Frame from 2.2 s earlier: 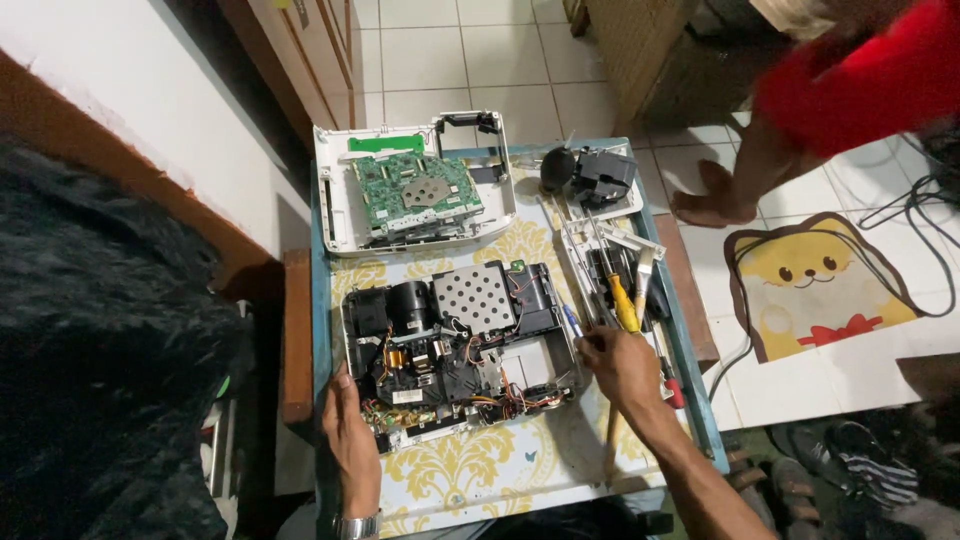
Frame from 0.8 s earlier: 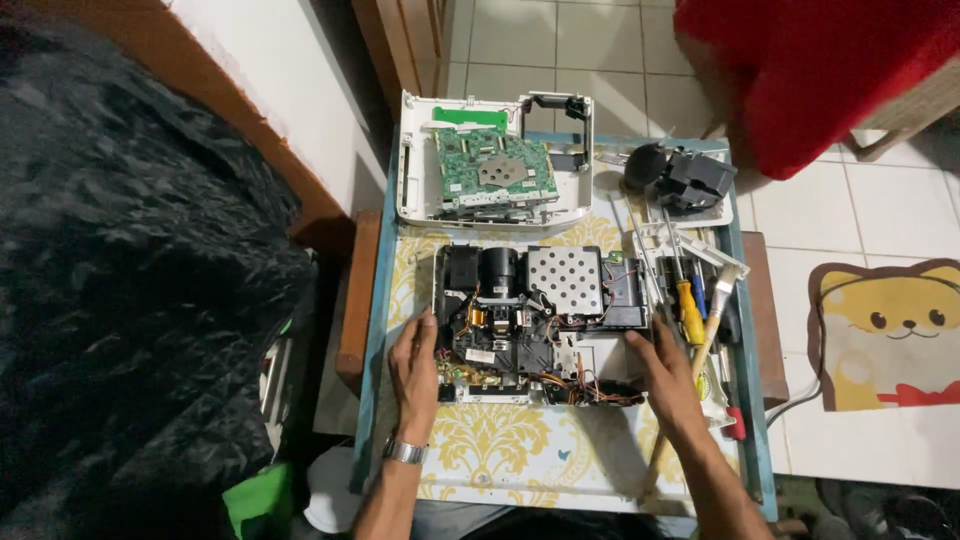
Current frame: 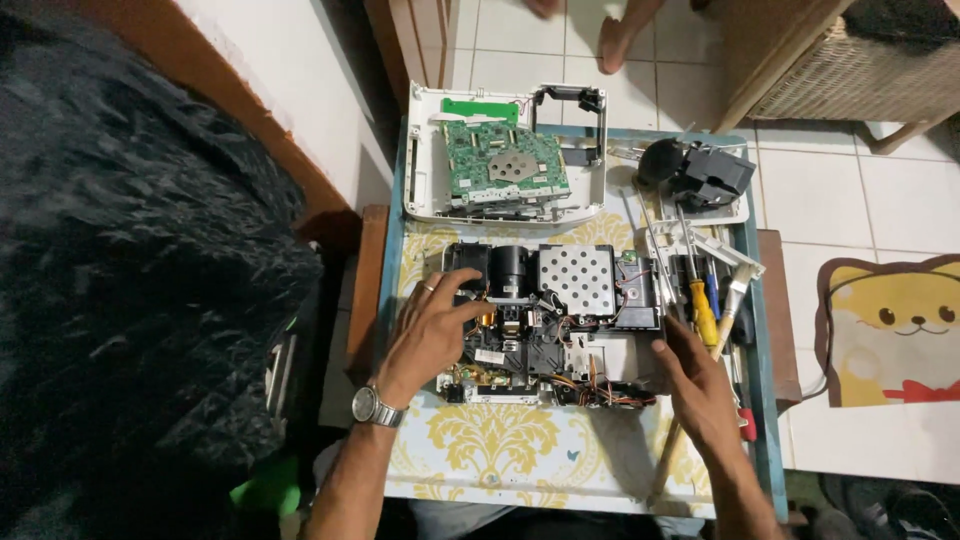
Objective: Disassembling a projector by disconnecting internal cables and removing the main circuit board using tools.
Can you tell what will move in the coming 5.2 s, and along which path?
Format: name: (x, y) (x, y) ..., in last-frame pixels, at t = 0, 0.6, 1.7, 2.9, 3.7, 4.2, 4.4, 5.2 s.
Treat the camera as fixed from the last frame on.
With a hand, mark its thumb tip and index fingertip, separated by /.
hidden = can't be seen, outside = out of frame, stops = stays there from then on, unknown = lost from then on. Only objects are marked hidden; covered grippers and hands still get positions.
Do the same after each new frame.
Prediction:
green main circuit board: (504, 164) (504, 164) (504, 164) (503, 164) (515, 170) (506, 309) (509, 326) (519, 352)
left hand: (454, 320)/(493, 308) (450, 305)/(470, 293) (444, 304)/(444, 304) (462, 183)/(446, 180) (442, 206)/(433, 190) (435, 344)/(425, 319) (437, 350)/(428, 337) (456, 375)/(445, 363)
right hand: (661, 347)/(669, 316) (659, 353)/(668, 316) (654, 357)/(669, 316) (566, 174)/(578, 165) (600, 214)/(597, 204) (593, 353)/(586, 344) (596, 369)/(584, 367) (593, 382)/(604, 388)

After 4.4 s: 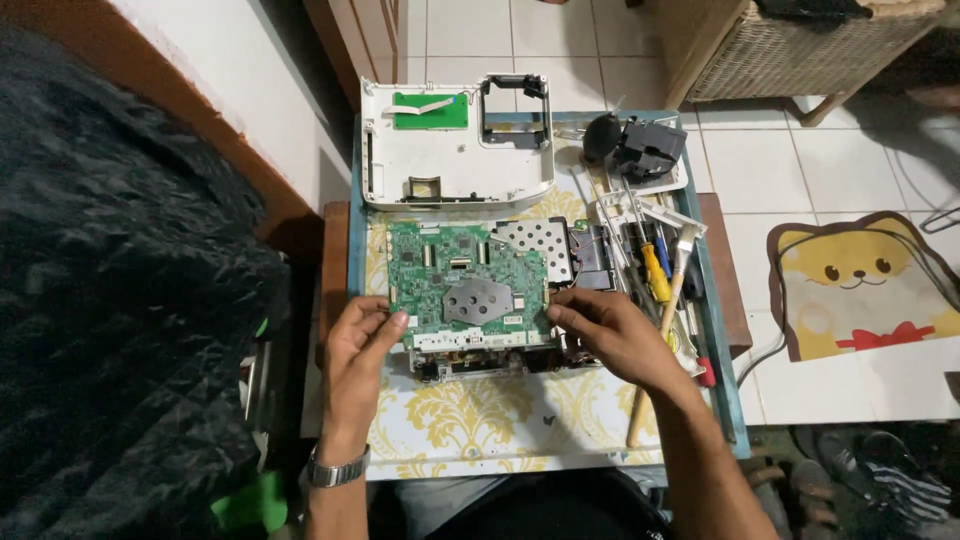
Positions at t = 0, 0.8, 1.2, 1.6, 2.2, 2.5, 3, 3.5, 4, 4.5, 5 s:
green main circuit board: (468, 285) (482, 314) stops
left hand: (401, 314)/(392, 304) (424, 341)/(413, 332) (421, 345)/(412, 334) (437, 351)/(429, 341) stops
right hand: (551, 313)/(542, 316) (553, 331)/(565, 339) (546, 340)/(559, 351) (556, 343)/(570, 356) (546, 341)/(567, 346) (545, 341)/(564, 349) (543, 349)/(561, 351) (544, 343)/(561, 347) stops

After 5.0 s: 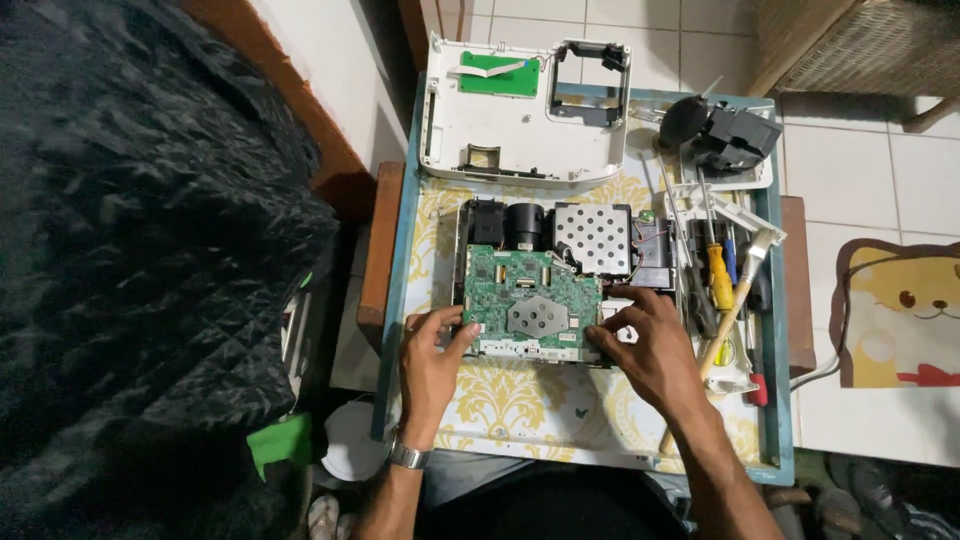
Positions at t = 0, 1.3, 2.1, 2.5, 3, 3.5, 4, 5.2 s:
right hand: (590, 332)/(603, 336) (626, 325)/(609, 320) (622, 338)/(612, 317) (623, 317)/(616, 333) (581, 251)/(558, 231) (571, 251)/(570, 244) (508, 238)/(502, 231) (511, 249)/(498, 232)

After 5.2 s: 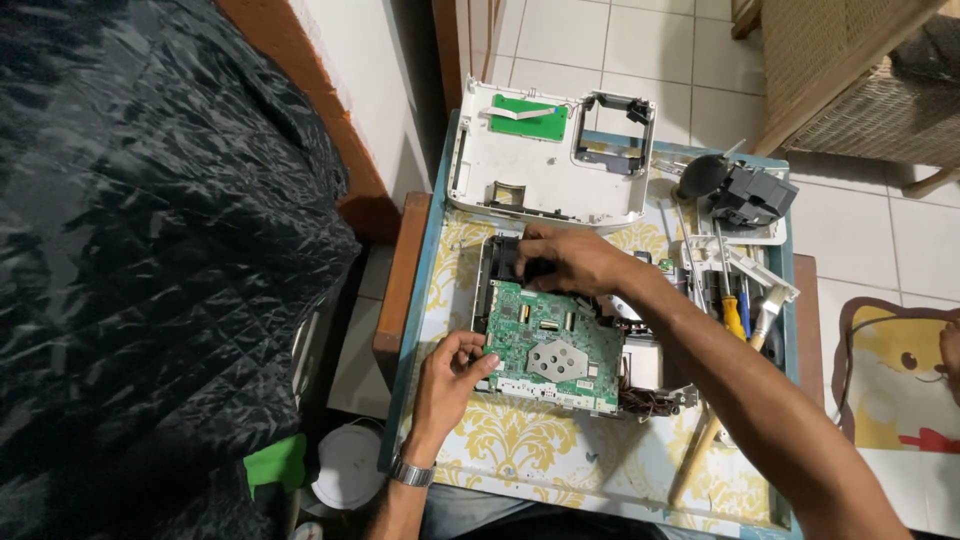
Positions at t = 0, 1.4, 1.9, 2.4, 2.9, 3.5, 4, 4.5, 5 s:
green main circuit board: (554, 348) (551, 359) (552, 357) (552, 367) (553, 377) (554, 347) stops
left hand: (498, 360)/(486, 348) (496, 354)/(485, 343) (497, 353)/(486, 343) (495, 355)/(480, 355) (494, 353)/(478, 364) (500, 363)/(488, 347) (497, 358)/(480, 331) (500, 340)/(486, 324) (500, 343)/(487, 328)
right hand: (535, 287)/(523, 269) (471, 298)/(479, 302) (483, 310)/(488, 311) (466, 307)/(476, 312) (474, 307)/(474, 315) (492, 249)/(502, 231) (523, 249)/(522, 244) (535, 277)/(529, 274) (527, 270)/(526, 270)

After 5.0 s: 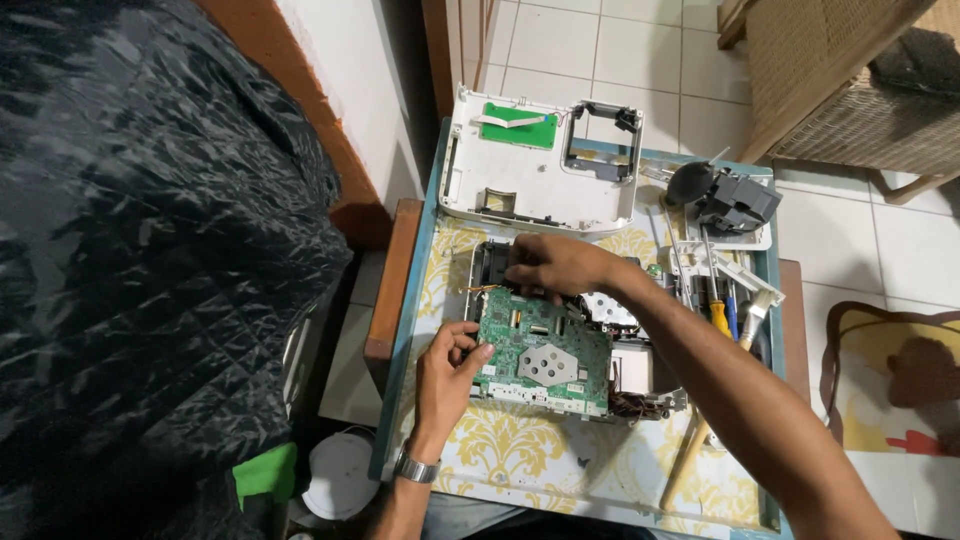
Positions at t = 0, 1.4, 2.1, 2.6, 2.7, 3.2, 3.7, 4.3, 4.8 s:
right hand: (516, 277)/(516, 276) (495, 280)/(503, 282) (482, 269)/(502, 281) (516, 260)/(533, 273) (518, 272)/(534, 283) (511, 280)/(533, 295) (504, 274)/(530, 301) (510, 267)/(530, 300) (500, 264)/(526, 303)

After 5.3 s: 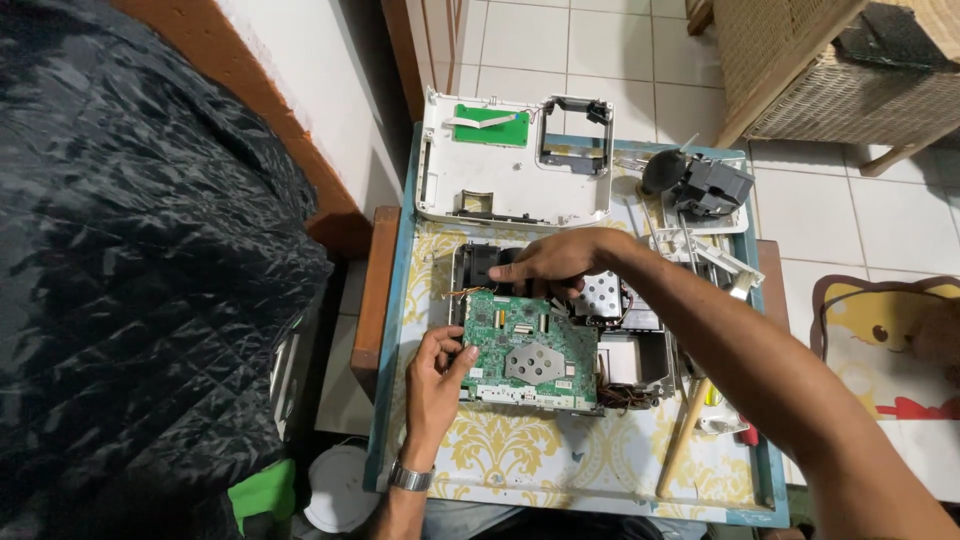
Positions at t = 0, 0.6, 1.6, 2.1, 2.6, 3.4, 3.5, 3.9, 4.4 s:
right hand: (483, 275)/(522, 296) (486, 279)/(522, 295) (537, 306)/(525, 292) (544, 309)/(519, 294) (542, 308)/(519, 299) (546, 304)/(520, 293) (546, 305)/(520, 291) (549, 302)/(535, 275) (587, 352)/(588, 347)

